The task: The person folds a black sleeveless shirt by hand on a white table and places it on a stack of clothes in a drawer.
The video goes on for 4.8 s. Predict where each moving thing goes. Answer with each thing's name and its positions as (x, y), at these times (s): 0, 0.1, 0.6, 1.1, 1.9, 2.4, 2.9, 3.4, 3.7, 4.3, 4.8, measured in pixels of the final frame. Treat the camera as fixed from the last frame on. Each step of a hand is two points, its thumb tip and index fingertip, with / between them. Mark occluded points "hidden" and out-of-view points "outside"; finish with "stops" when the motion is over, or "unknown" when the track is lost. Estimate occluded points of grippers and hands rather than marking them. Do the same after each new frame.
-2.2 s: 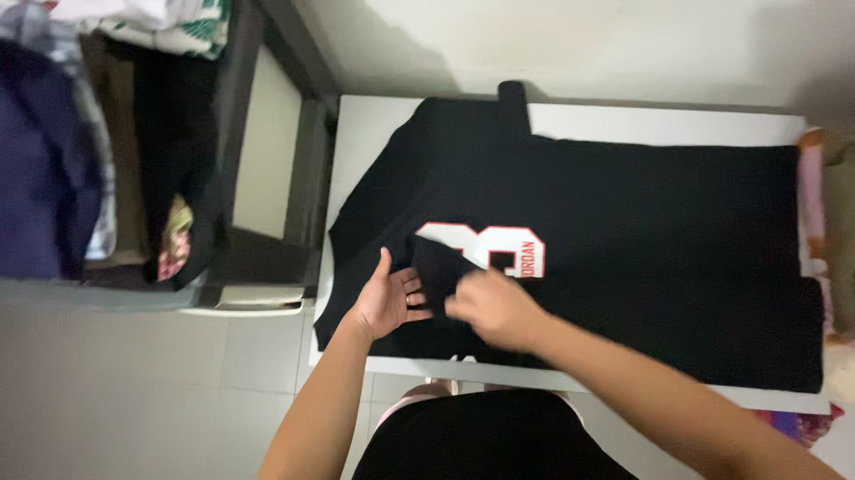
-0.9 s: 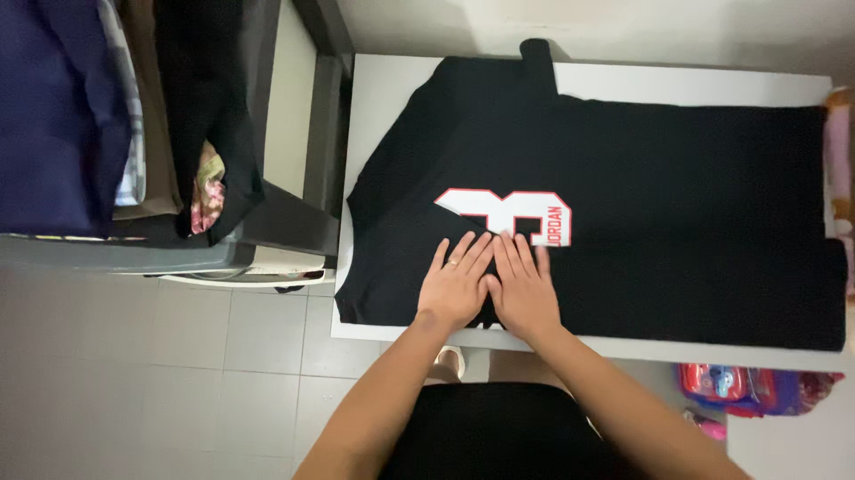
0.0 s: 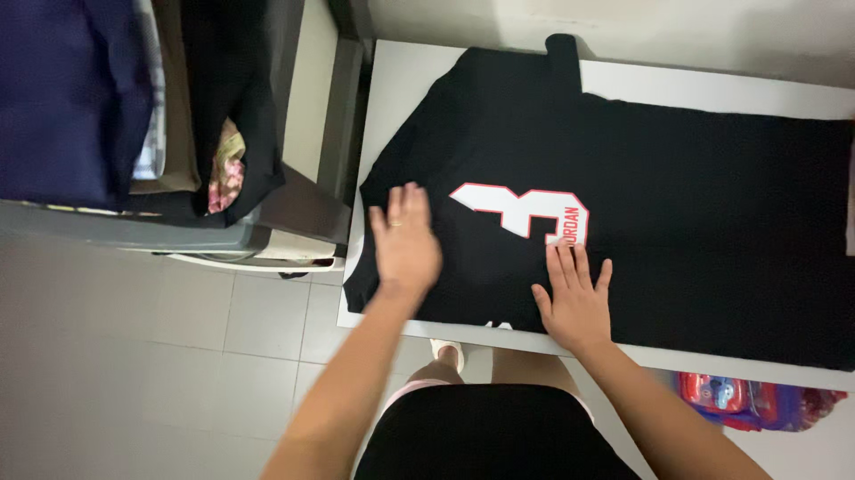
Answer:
black T-shirt with Jordan number print: (612, 220) (612, 220) (612, 220) (612, 220) (612, 220) (612, 220) (612, 220) (630, 212) stops
left hand: (433, 232)/(427, 189) (485, 260)/(482, 219) (380, 279)/(377, 243) (492, 277)/(480, 234) (498, 242)/(492, 223) (509, 248)/(508, 234) (488, 273)/(478, 232) (498, 209)/(498, 195) (500, 277)/(499, 248) (424, 280)/(412, 244) (416, 280)/(404, 245)
right hand: (536, 287)/(553, 246) (536, 286)/(554, 246) (584, 281)/(601, 243) (547, 302)/(571, 266) (561, 297)/(556, 258) (645, 297)/(649, 260) (598, 321)/(572, 284) (546, 318)/(515, 290) (500, 286)/(480, 257) (504, 304)/(482, 268) (794, 298)/(829, 273)

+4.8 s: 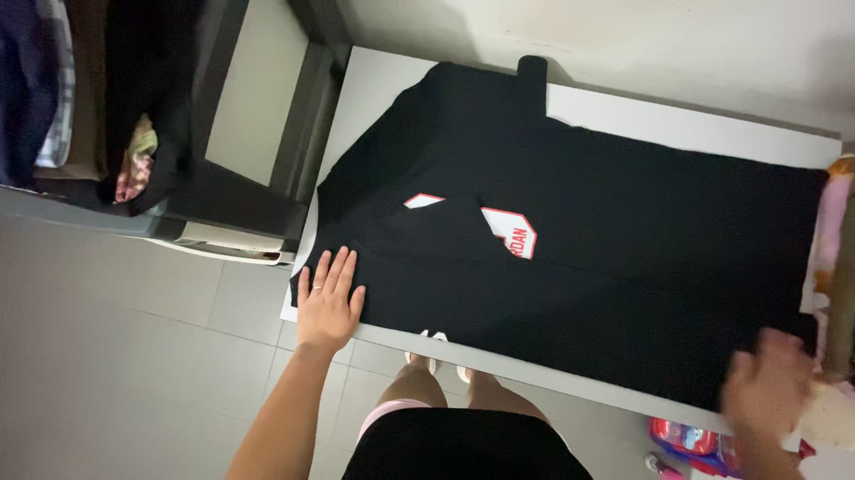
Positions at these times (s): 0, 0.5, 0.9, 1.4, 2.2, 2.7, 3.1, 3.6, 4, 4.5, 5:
black T-shirt with Jordan number print: (561, 251) (561, 251) (564, 249) (563, 253) (559, 247) (559, 247) (559, 247) (559, 247) (559, 247) (568, 252) (549, 287)
left hand: (361, 290)/(352, 255) (394, 231)/(371, 210) (386, 214)/(389, 208) (365, 284)/(378, 280) (412, 251)/(393, 213) (404, 251)/(386, 216) (403, 249)/(385, 213) (402, 251)/(385, 215) (395, 256)/(379, 221) (334, 283)/(308, 277) (318, 320)/(288, 306)
right hand: (739, 353)/(776, 332) (496, 229)/(509, 191) (491, 233)/(491, 221) (491, 326)/(473, 319) (695, 307)/(754, 295) (680, 301)/(741, 298) (550, 317)/(580, 285) (567, 325)/(598, 297) (726, 357)/(769, 336) (770, 377)/(783, 409) (754, 423)/(785, 454)

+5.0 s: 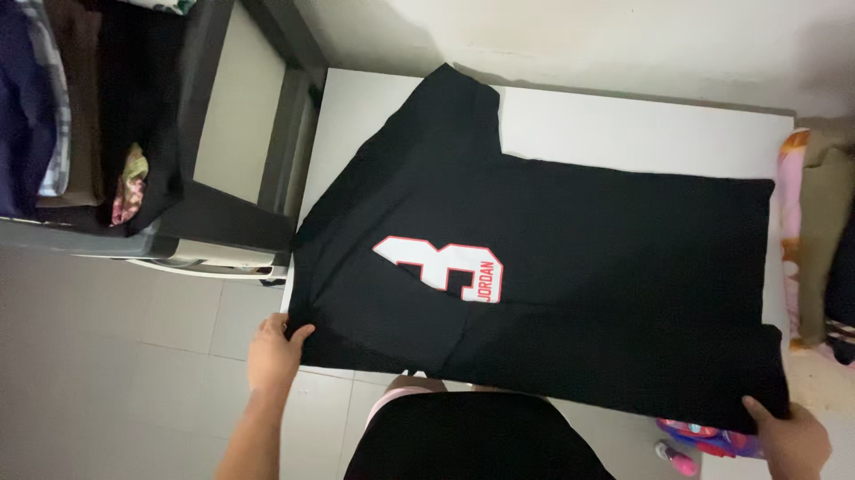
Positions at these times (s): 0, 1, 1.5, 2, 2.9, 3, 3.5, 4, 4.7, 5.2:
black T-shirt with Jordan number print: (532, 277) (528, 267) (528, 267) (528, 267) (528, 267) (528, 267) (528, 267) (528, 267) (528, 267) (551, 234)
left hand: (310, 325)/(280, 314) (375, 210)/(359, 174) (366, 200)/(356, 167) (412, 203)/(413, 170) (507, 225)/(506, 188) (510, 223)/(507, 187) (341, 197)/(327, 164) (385, 202)/(362, 172) (384, 190)/(358, 164) (391, 90)/(379, 83)
right hand: (742, 395)/(774, 423) (645, 229)/(669, 210) (699, 216)/(722, 190) (698, 239)/(709, 206) (704, 227)/(732, 200) (663, 203)/(699, 186) (671, 207)/(686, 177) (657, 264)/(721, 264) (686, 192)/(711, 164) (723, 166)/(747, 158)

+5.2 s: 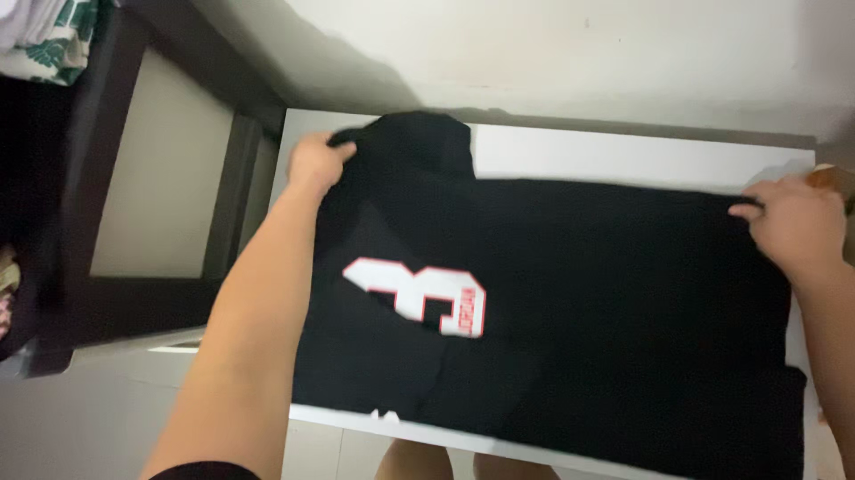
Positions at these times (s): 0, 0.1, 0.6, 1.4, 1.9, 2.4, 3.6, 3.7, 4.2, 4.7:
black T-shirt with Jordan number print: (538, 304) (539, 287) (519, 340) (519, 360) (512, 371) stops
left hand: (354, 146)/(343, 137) (352, 121)/(342, 110) (306, 265)/(290, 249) (296, 351)/(288, 336) (306, 349)/(305, 322) (469, 330)/(472, 293) (504, 343)/(502, 296) (523, 349)/(529, 302) (535, 345)/(534, 304) (401, 315)/(390, 280)
right hand: (736, 212)/(763, 203) (752, 198)/(775, 191) (799, 351)/(785, 329) (789, 458)/(780, 443) (728, 437)/(716, 412) (683, 372)/(710, 341) (615, 338)/(614, 342) (527, 354)/(539, 321) (568, 385)/(591, 345) (699, 367)/(744, 355)

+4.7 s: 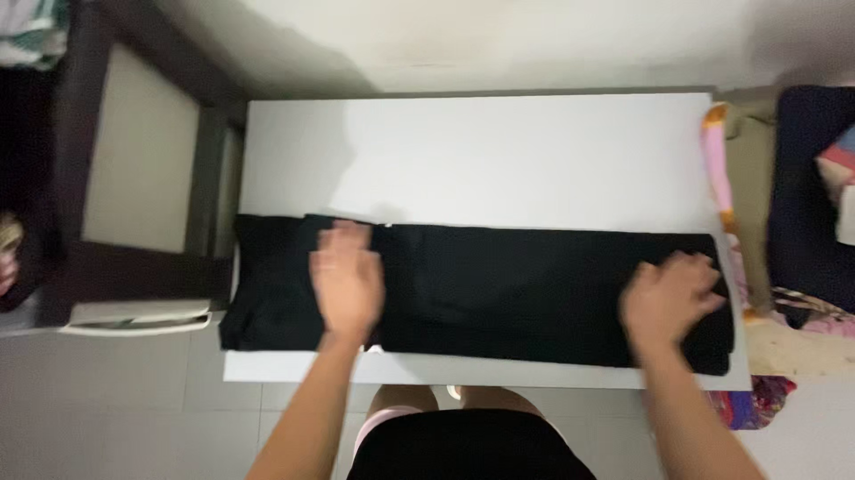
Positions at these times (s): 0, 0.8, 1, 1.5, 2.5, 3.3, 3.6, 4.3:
left hand: (373, 252)/(359, 223) (314, 277)/(294, 266) (323, 293)/(311, 289) (313, 292)/(306, 278) (359, 286)/(357, 255) (309, 241)/(290, 211) (314, 239)/(293, 210) (382, 258)/(364, 225)
right hand: (637, 263)/(672, 246) (443, 279)/(469, 256) (419, 278)/(448, 262) (418, 279)/(443, 252) (367, 280)/(368, 246) (422, 255)/(422, 225) (575, 252)/(606, 227) (678, 255)/(704, 229)

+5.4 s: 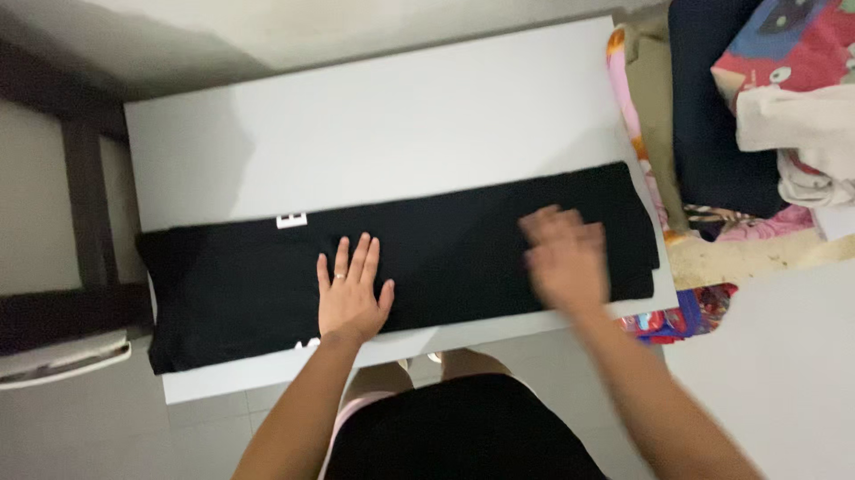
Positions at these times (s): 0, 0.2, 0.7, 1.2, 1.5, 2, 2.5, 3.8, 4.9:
black T-shirt with Jordan number print: (403, 264) (403, 264) (403, 264) (413, 270) (406, 268) (406, 268) (425, 240) (414, 228) (407, 226)
left hand: (390, 285)/(374, 243) (392, 287)/(376, 244) (394, 285)/(379, 241) (359, 214)/(353, 212) (395, 217)/(380, 188) (342, 220)/(328, 202) (182, 185)/(181, 187) (217, 273)/(219, 264) (188, 288)/(204, 278)
right hand: (530, 252)/(529, 212) (581, 216)/(610, 192) (576, 196)/(599, 160) (618, 180)/(630, 184) (551, 180)/(563, 169) (589, 186)/(603, 160) (634, 179)/(645, 177) (656, 256)/(656, 251) (652, 290)/(648, 281)

